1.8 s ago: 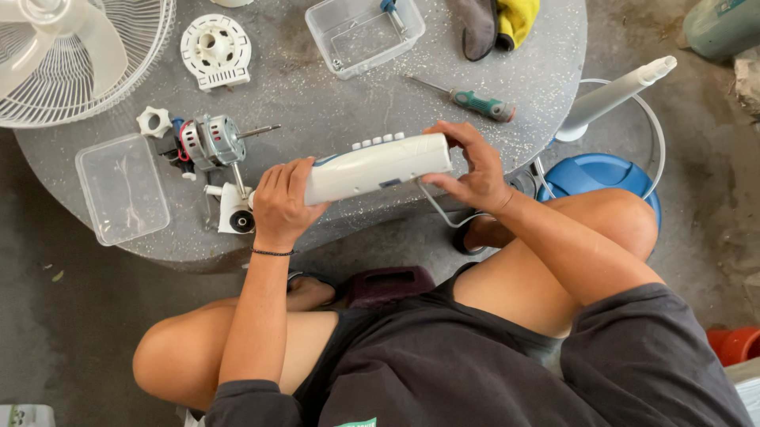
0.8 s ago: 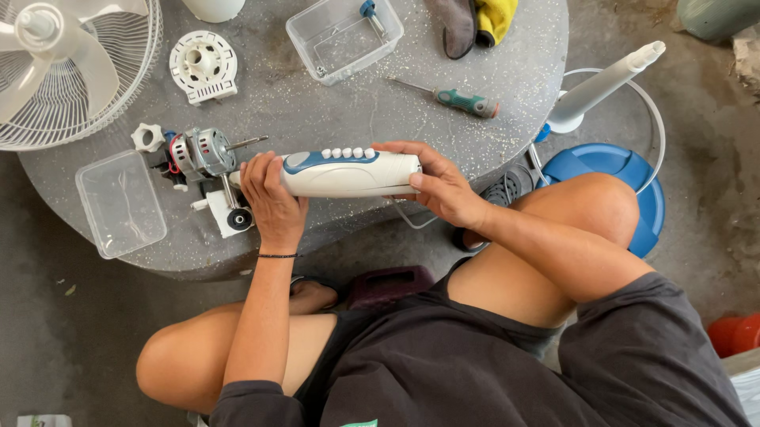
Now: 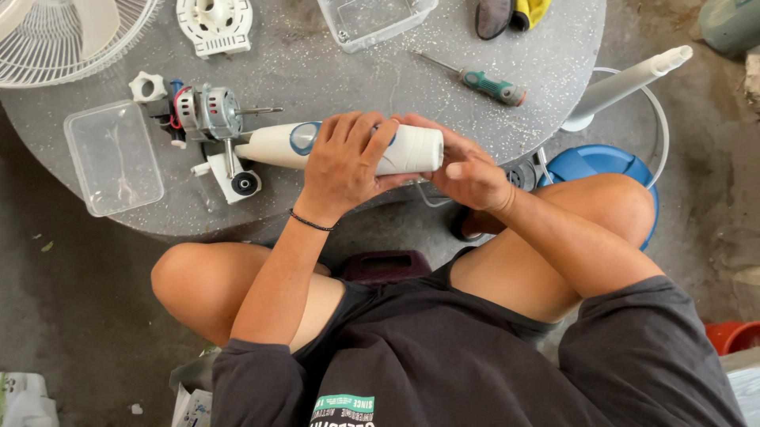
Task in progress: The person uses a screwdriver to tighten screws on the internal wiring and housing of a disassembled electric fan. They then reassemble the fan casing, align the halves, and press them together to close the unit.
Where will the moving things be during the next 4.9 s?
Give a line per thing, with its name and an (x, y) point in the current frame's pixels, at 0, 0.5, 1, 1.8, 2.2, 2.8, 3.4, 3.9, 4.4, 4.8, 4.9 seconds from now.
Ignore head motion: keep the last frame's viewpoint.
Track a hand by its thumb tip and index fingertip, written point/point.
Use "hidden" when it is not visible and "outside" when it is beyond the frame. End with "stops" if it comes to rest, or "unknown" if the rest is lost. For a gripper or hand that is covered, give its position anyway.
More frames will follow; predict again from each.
white fan control housing with blue button panel: (342, 147) (361, 146) (382, 140) (372, 141) (374, 143) (371, 145) (377, 146) (362, 140) (360, 124) stops
left hand: (417, 174)/(393, 125) (405, 184)/(387, 118) (395, 175)/(403, 115) (396, 185)/(387, 120) (392, 173)/(392, 117) (409, 170)/(388, 112) (408, 160)/(385, 117) (391, 179)/(367, 96) (311, 155)/(303, 106) (323, 167)/(308, 118) (324, 170)/(308, 121)
right hand: (453, 170)/(407, 120) (412, 179)/(406, 117) (413, 170)/(410, 107) (409, 164)/(405, 111) (404, 171)/(410, 107) (395, 166)/(404, 115) (385, 173)/(416, 121) (430, 134)/(428, 116) (463, 81)/(445, 101) (460, 71)/(442, 95) (458, 71)/(442, 94)

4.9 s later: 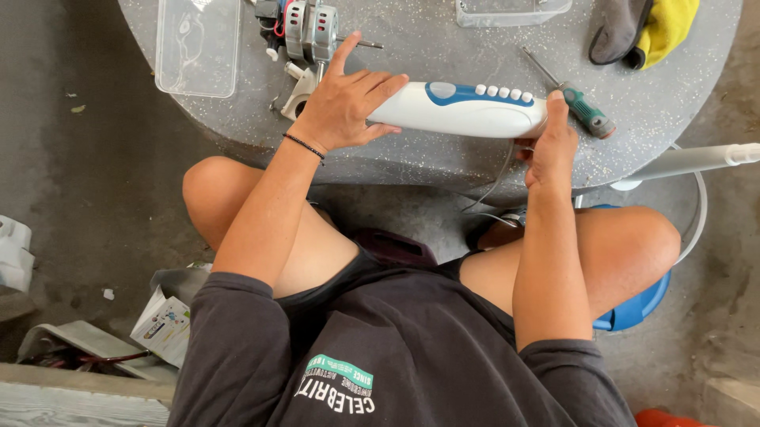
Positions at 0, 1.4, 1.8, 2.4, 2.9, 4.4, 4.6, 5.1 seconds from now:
white fan control housing with blue button panel: (445, 108) (469, 111) (463, 123) (461, 131) (455, 127) (460, 137) stops
left hand: (396, 135)/(408, 80) (401, 139)/(397, 90) (402, 148)/(400, 97) (437, 164)/(437, 103) (431, 161)/(434, 98) (442, 138)/(444, 104) (441, 146)/(444, 104) (428, 165)/(440, 101)
right hand: (560, 94)/(530, 111) (569, 116)/(579, 86) (603, 101)/(560, 117) (592, 113)/(564, 126) (542, 123)/(564, 102) (509, 170)/(541, 172) (510, 170)/(549, 171) (511, 171)/(552, 166)

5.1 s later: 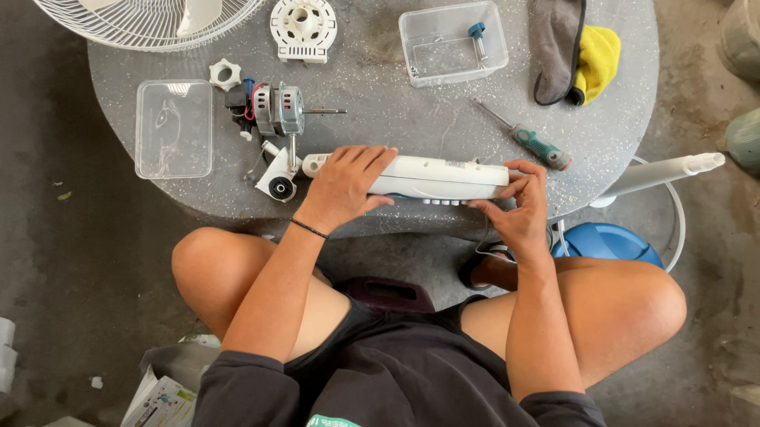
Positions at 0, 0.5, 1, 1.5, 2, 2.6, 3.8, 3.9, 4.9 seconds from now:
white fan control housing with blue button panel: (413, 178) (415, 174) (411, 176) (424, 177) (425, 170) stops
left hand: (393, 206)/(393, 148) (392, 202)/(398, 148) (410, 203)/(408, 149) (377, 201)/(377, 150) (383, 201)/(377, 159) (382, 199)/(379, 160) (382, 197)/(378, 155) (383, 197)/(378, 156) (382, 195)/(379, 149)
right hand: (471, 201)/(506, 192) (483, 200)/(504, 164) (476, 203)/(494, 173) (494, 193)/(512, 163) (484, 181)/(512, 145) (481, 183)/(515, 141) (482, 169)/(517, 137) (480, 169)/(516, 138) (468, 191)/(517, 140)

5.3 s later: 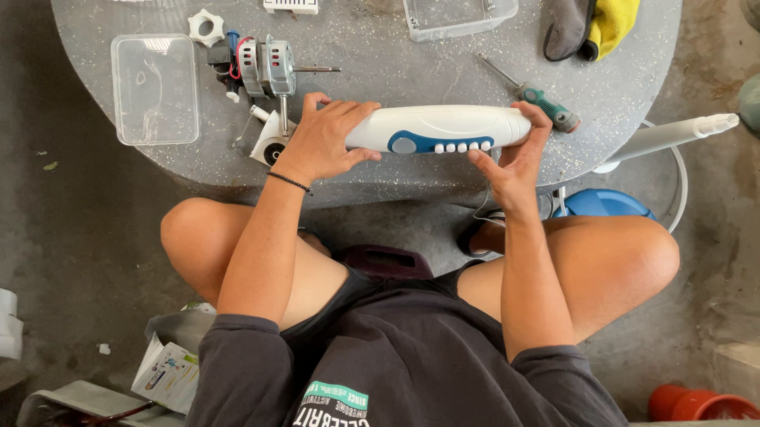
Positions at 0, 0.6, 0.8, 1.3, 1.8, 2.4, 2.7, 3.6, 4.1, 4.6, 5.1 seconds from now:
right hand: (473, 153)/(524, 107) (480, 150)/(527, 106) (473, 154)/(528, 110) (489, 156)/(528, 108) (475, 151)/(523, 111) (471, 147)/(517, 110) (486, 142)/(519, 100) (486, 146)/(514, 114) (478, 144)/(512, 114) (481, 145)/(513, 116) (477, 150)/(511, 115)

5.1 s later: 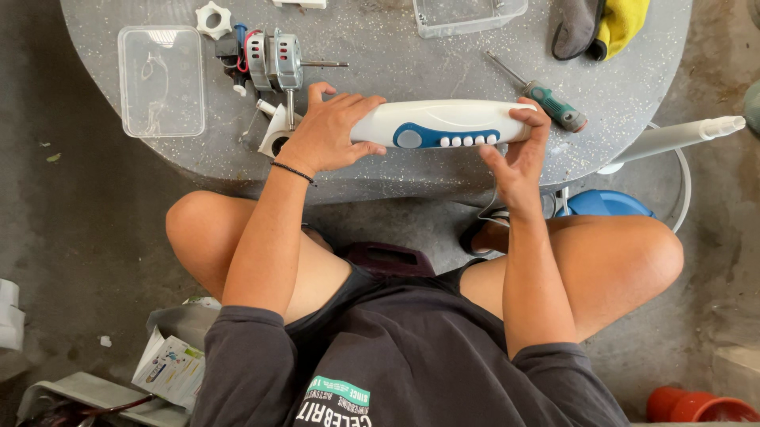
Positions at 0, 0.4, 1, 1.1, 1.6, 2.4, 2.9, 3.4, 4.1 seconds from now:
left hand: (386, 155)/(382, 102) (385, 155)/(380, 103) (384, 154)/(381, 103) (384, 154)/(380, 103) (386, 157)/(382, 106) (384, 156)/(381, 104) (395, 156)/(379, 102) (398, 113)/(373, 105) (420, 154)/(397, 141)
right hand: (481, 148)/(517, 114) (488, 139)/(516, 114) (484, 143)/(514, 119) (483, 143)/(514, 119) (459, 148)/(513, 112) (490, 140)/(512, 114) (497, 147)/(528, 102) (489, 175)/(532, 100) (478, 182)/(515, 145)

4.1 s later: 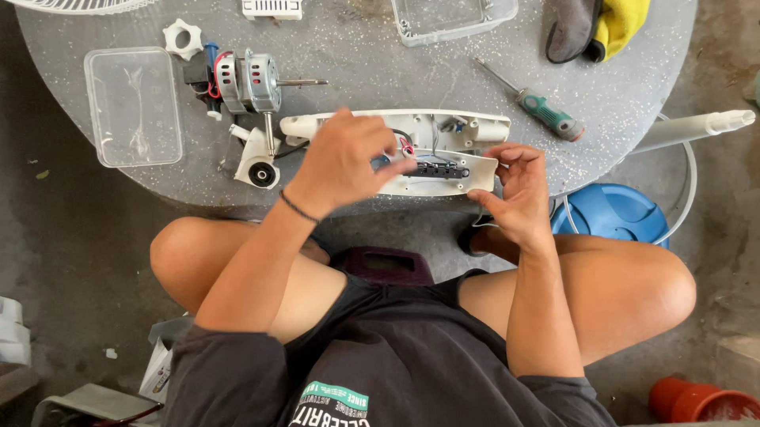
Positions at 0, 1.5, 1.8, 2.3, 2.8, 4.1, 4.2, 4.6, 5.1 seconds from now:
white fan control housing with blue button panel: (416, 149) (402, 142) (399, 138) (402, 139) stops
green and gray screwdriver: (538, 108) (540, 187) (478, 198) (510, 197) (436, 167) (436, 158) stops
left hand: (407, 172)/(383, 158) (403, 196)/(392, 142) (402, 196)/(390, 143) (405, 197)/(393, 144) (408, 198)/(397, 145) stops
right hand: (470, 195)/(507, 157) (576, 194)/(598, 183) (487, 203)/(520, 190) (532, 194)/(554, 194) (431, 156)/(464, 154) (423, 144)/(464, 149) stops

